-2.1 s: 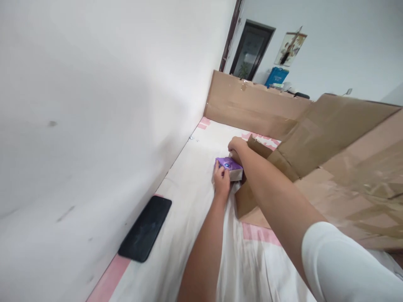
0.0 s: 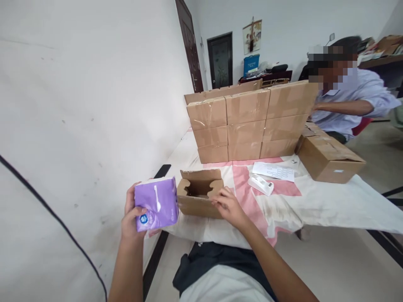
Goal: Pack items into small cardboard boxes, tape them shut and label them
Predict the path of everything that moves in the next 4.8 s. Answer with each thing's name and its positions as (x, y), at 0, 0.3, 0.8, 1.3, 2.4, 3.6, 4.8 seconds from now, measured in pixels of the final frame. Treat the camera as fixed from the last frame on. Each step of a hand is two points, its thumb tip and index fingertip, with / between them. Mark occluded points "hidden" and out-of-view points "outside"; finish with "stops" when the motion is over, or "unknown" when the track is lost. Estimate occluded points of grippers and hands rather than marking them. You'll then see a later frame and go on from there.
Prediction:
small brown cardboard box with scribbled top: (201, 195) (211, 203) (200, 221) (200, 215) (209, 204) (207, 201) (207, 200)
purple tissue pack: (156, 205) (178, 205) (203, 208) (203, 207) (207, 197) hidden hidden
left hand: (146, 206)/(143, 183) (160, 201)/(178, 179) (199, 200)/(219, 191) (200, 197)/(209, 192) (196, 203)/(196, 187) (203, 207)/(206, 198) (200, 206)/(204, 197)
right hand: (215, 201)/(210, 203) (228, 216)/(218, 215) (231, 221)/(220, 223) (232, 216)/(220, 216) (240, 195)/(244, 189) (258, 178)/(265, 181) (268, 182)/(274, 188)

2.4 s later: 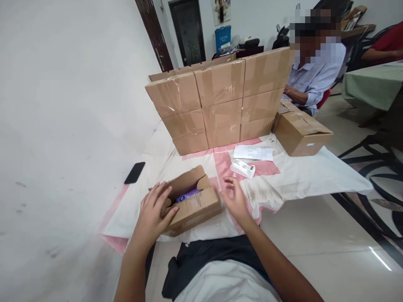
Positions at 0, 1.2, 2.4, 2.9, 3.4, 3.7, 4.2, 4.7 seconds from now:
small brown cardboard box with scribbled top: (190, 204) (187, 201) (187, 200) (186, 199) (188, 197) (191, 195) (198, 182) (200, 174)
strip of clear tape: hidden hidden hidden hidden hidden hidden (255, 168) (229, 187)
left hand: (174, 206)/(171, 189) (183, 209)/(186, 197) (180, 208)/(184, 196) (180, 207)/(184, 196) (180, 205)/(184, 195) (182, 199)/(185, 192) (189, 181)/(192, 176) (210, 195)/(210, 185)
right hand: (223, 187)/(226, 179) (240, 163)/(247, 165) (250, 166)/(255, 171) (253, 168)/(255, 171) (254, 168)/(259, 175) (253, 168)/(258, 175) (255, 169)/(260, 177) (229, 194)/(232, 199)

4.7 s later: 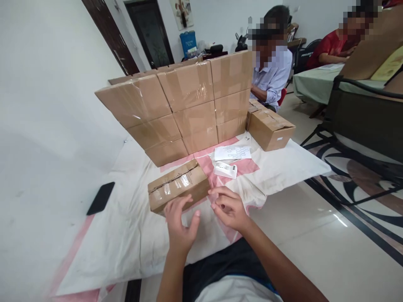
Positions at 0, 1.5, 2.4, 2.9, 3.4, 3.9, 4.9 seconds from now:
small brown cardboard box with scribbled top: (179, 189) (175, 189) (168, 189) stops
strip of clear tape: (212, 198) (149, 192) (150, 193) (138, 200) (154, 189) (151, 188) (154, 187)
left hand: (194, 211)/(192, 200) (155, 192)/(153, 190) (152, 193)/(150, 197) (131, 196)/(132, 202) (154, 189)/(154, 188) (152, 188)/(147, 185) (153, 190)/(154, 190)
right hand: (214, 205)/(217, 211) (202, 179)/(197, 166) (185, 180)/(186, 162) (185, 177)/(185, 164) (185, 177)/(186, 167) stops

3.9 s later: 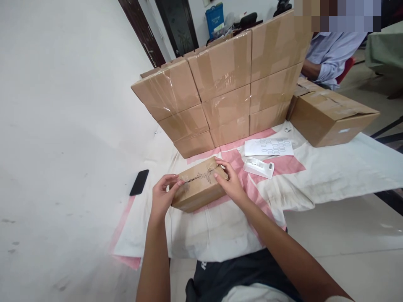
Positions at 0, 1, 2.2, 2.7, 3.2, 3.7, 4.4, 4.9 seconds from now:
left hand: (182, 181)/(177, 178) (183, 184)/(184, 184) (183, 183)/(183, 184) (177, 182)/(171, 177) (183, 186)/(179, 174) (184, 189)/(182, 184) (182, 189)/(181, 185) (184, 186)/(181, 181)

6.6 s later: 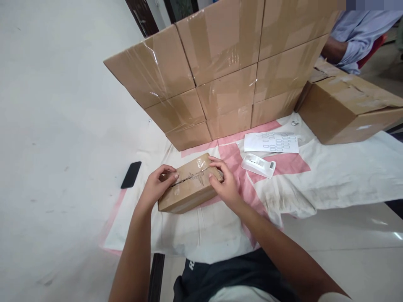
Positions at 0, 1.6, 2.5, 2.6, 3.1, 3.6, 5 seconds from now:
small brown cardboard box with scribbled top: (188, 184) (175, 183) stops
white label sheet: (271, 143) (260, 132) (263, 141) (263, 141) (264, 143) (263, 141) (259, 132)
strip of clear tape: (176, 176) (168, 163) stops
left hand: (178, 174)/(175, 173) (263, 113)/(266, 117) (252, 134)/(264, 123) (251, 133)/(265, 123) (250, 135)/(265, 124) (249, 133)/(262, 119) (255, 128)/(256, 125)
right hand: (211, 174)/(210, 167) (260, 139)/(261, 128) (262, 136)/(257, 120) (262, 136)/(258, 122) (262, 136)/(258, 122) (261, 135)/(259, 123) (261, 122)/(265, 125)

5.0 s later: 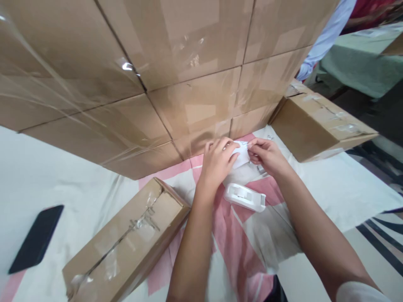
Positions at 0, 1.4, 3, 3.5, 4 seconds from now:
small brown cardboard box with scribbled top: (126, 245) (120, 260) outside outside (349, 155)
white label sheet: (240, 154) (229, 168) stops
left hand: (239, 153)/(240, 149) (170, 278)/(181, 252) unknown
right hand: (246, 147)/(249, 149) (179, 238)/(183, 233) outside unknown

